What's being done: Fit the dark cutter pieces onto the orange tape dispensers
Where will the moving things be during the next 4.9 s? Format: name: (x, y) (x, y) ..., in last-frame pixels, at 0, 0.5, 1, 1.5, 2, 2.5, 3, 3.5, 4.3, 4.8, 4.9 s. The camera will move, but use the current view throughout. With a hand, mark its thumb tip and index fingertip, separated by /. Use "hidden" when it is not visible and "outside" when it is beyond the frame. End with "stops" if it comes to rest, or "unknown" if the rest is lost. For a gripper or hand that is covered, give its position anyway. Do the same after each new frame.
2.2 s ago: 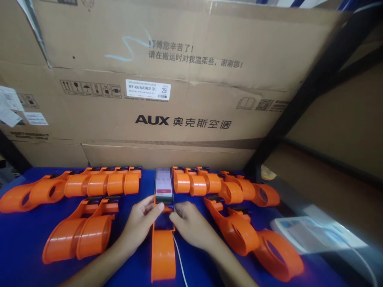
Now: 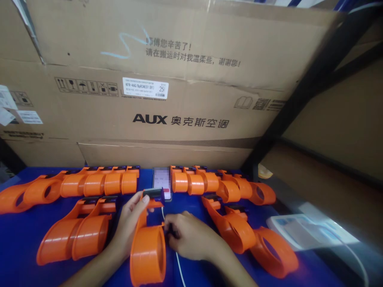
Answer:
orange tape dispenser: (148, 241) (151, 244) (159, 244) (155, 248) (156, 249) (153, 241) (154, 244) (152, 242) (153, 251) (147, 253) (148, 254)
black plastic cutter guard: (153, 193) (155, 196) (159, 200) (158, 204) (157, 204) (153, 198) (153, 200) (152, 199) (155, 206) stops
blue plastic clip: (163, 195) (165, 201) (168, 204) (168, 207) (168, 208) (163, 202) (163, 204) (162, 203) (167, 209) (178, 201) (179, 198)
left hand: (150, 194)/(152, 197) (154, 198)/(155, 197) (161, 204)/(161, 202) (164, 206)/(162, 205) (163, 206)/(161, 207) (158, 199)/(156, 193) (158, 201)/(158, 198) (158, 200)/(157, 197) (159, 202)/(159, 203) stops
right hand: (173, 235)/(168, 235) (175, 216)/(169, 217) (168, 209)/(167, 198) (168, 213)/(170, 212) (168, 214)/(167, 210) (167, 213)/(161, 194) (168, 213)/(161, 195) (166, 212)/(159, 195) (167, 214)/(163, 205) (179, 196)/(173, 201) (179, 193)/(176, 200)

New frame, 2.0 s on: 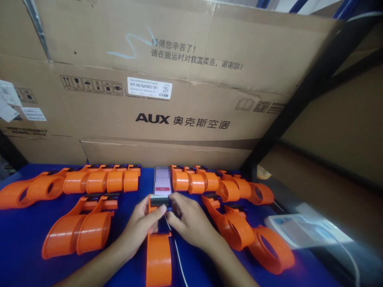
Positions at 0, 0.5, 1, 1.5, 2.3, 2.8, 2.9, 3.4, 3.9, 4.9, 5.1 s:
orange tape dispenser: (159, 246) (155, 237) (156, 241) (154, 238) (156, 247) (149, 249) (150, 249) (153, 249) (153, 248) (151, 242) (150, 241)
black plastic cutter guard: (159, 202) (155, 196) (155, 198) (154, 197) (158, 204) (159, 205) (160, 206) (160, 206) (160, 205) (164, 199) (173, 189)
metal cutter blade: hidden hidden hidden hidden (157, 197) (158, 199) (160, 199) (160, 200) (159, 199) (152, 195) (150, 192)
blue plastic clip: (169, 206) (165, 200) (165, 202) (164, 201) (169, 206) (180, 199) (181, 196) (177, 204) (175, 200) hidden hidden
left hand: (166, 204)/(163, 205) (160, 197)/(158, 191) (160, 199)/(160, 197) (160, 198)/(159, 196) (161, 199)/(161, 201) (161, 201)/(162, 200) (162, 202)/(163, 199) (163, 203)/(163, 201) (162, 202)/(163, 201) (155, 196)/(157, 199) (152, 194)/(155, 197)
right hand: (169, 211)/(169, 208) (169, 210)/(163, 192) (169, 211)/(163, 193) (167, 210)/(161, 193) (169, 212)/(166, 203) (181, 194)/(175, 200) (181, 192)/(178, 199) (179, 204)/(175, 203) (176, 196)/(176, 200) (172, 202)/(168, 194) (176, 195)/(174, 188)

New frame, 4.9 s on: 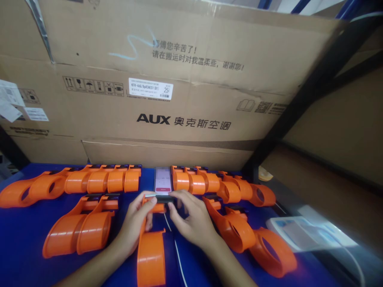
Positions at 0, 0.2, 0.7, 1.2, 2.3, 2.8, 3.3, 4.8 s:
orange tape dispenser: (151, 243) (150, 241) (151, 245) (151, 246) (161, 249) (160, 245) (159, 242) (149, 235)
black plastic cutter guard: (165, 199) (173, 190) (168, 209) hidden hidden hidden hidden hidden
metal cutter blade: (152, 195) (150, 192) (153, 196) (154, 196) (167, 199) (169, 196) (174, 194) (171, 215)
left hand: (155, 197)/(157, 199) (153, 195)/(155, 197) (155, 197)/(156, 203) (156, 198)/(157, 203) (164, 209)/(164, 199) (162, 205)/(162, 195) (158, 202)/(158, 192) (152, 194)/(151, 189)
right hand: (172, 202)/(168, 195) (176, 195)/(175, 188) (165, 209)/(164, 210) (166, 208)/(165, 208) (167, 199)/(168, 202) (171, 196)/(170, 198) (174, 192)/(173, 194) (172, 207)/(172, 208)

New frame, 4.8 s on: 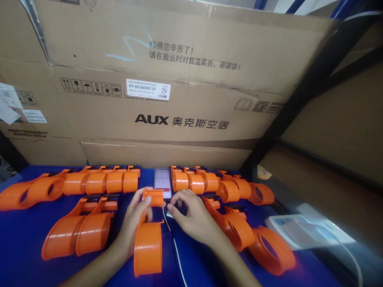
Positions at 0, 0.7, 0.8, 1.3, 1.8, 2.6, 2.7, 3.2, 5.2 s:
orange tape dispenser: (148, 235) (163, 199) (162, 198) (159, 193) (147, 180) stops
orange tape dispenser: (131, 179) (131, 179) (131, 179) (131, 179) (131, 179) (132, 171) (133, 164) (180, 218) hidden
black plastic cutter guard: (135, 167) (135, 167) (135, 167) (135, 167) (135, 162) (135, 155) (134, 146) (178, 173) hidden
left hand: (150, 195)/(150, 189) (154, 205)/(143, 178) (163, 215)/(150, 181) (155, 206)/(156, 183) (144, 189)/(149, 170) (130, 178)/(138, 157) (129, 174)/(139, 151) (165, 230)/(191, 205) unknown
right hand: (171, 207)/(171, 208) (169, 215)/(169, 181) (168, 212)/(171, 178) (172, 198)/(171, 180) (184, 188)/(178, 197) (184, 188)/(180, 199) (185, 188)/(181, 200) (180, 188)/(176, 183) (171, 206)/(167, 204)

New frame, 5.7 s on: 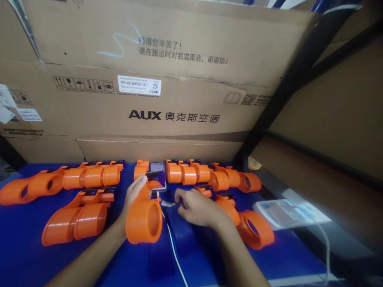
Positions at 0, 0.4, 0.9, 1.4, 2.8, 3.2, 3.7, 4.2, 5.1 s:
orange tape dispenser: (144, 214) (146, 216) (159, 218) (158, 222) (154, 221) (158, 222) (157, 226) (146, 221) (149, 221)
translucent blue plastic flap: (177, 218) (183, 226) (183, 239) (183, 239) hidden hidden hidden hidden hidden
blue plastic clip: (162, 178) (165, 182) (169, 187) (168, 189) (164, 187) (166, 190) (166, 192) (175, 184) (170, 193)
black plastic cutter guard: (154, 175) (156, 178) (159, 182) (158, 185) (155, 184) (158, 185) (157, 187) (151, 182) (153, 182)
metal cutter blade: hidden hidden hidden hidden hidden (158, 181) (157, 183) (150, 178) (152, 178)
left hand: (147, 176)/(149, 184) (151, 178)/(152, 179) (160, 184)/(159, 182) (165, 188)/(161, 186) (160, 184)/(157, 187) (159, 183)/(159, 187) (160, 185)/(160, 187) (152, 179)/(153, 183) (155, 180)/(154, 184)
right hand: (184, 207)/(177, 204) (183, 210)/(181, 210) (165, 191)/(166, 190) (166, 193)/(165, 189) (168, 194)/(163, 178) (166, 194)/(164, 184) (167, 195)/(161, 187) (175, 184)/(170, 189) (166, 192)/(163, 192)

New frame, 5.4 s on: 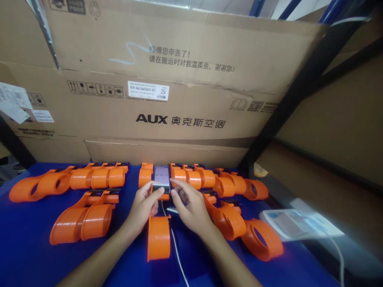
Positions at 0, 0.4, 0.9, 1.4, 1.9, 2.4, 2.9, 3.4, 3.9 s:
orange tape dispenser: (159, 227) (157, 226) (155, 223) (157, 226) (162, 228) (162, 231) (165, 229) (163, 226) (148, 219)
black plastic cutter guard: (162, 190) (166, 187) (164, 203) hidden hidden hidden hidden hidden hidden
metal cutter blade: (160, 185) (156, 183) (154, 180) (158, 182) (162, 187) (164, 189) (166, 188) (171, 184) (168, 203)
left hand: (164, 187)/(163, 188) (161, 185)/(161, 188) (155, 182)/(155, 187) (161, 185)/(160, 189) (166, 189)/(167, 191) (167, 190)/(169, 191) (169, 192)/(169, 191) (164, 188)/(164, 187) (149, 178)/(153, 182)
right hand: (173, 190)/(170, 181) (172, 192)/(168, 184) (164, 204)/(160, 202) (170, 196)/(166, 196) (175, 189)/(171, 190) (170, 191)/(168, 190) (171, 188)/(171, 189) (177, 183)/(177, 184) (170, 199)/(169, 201)

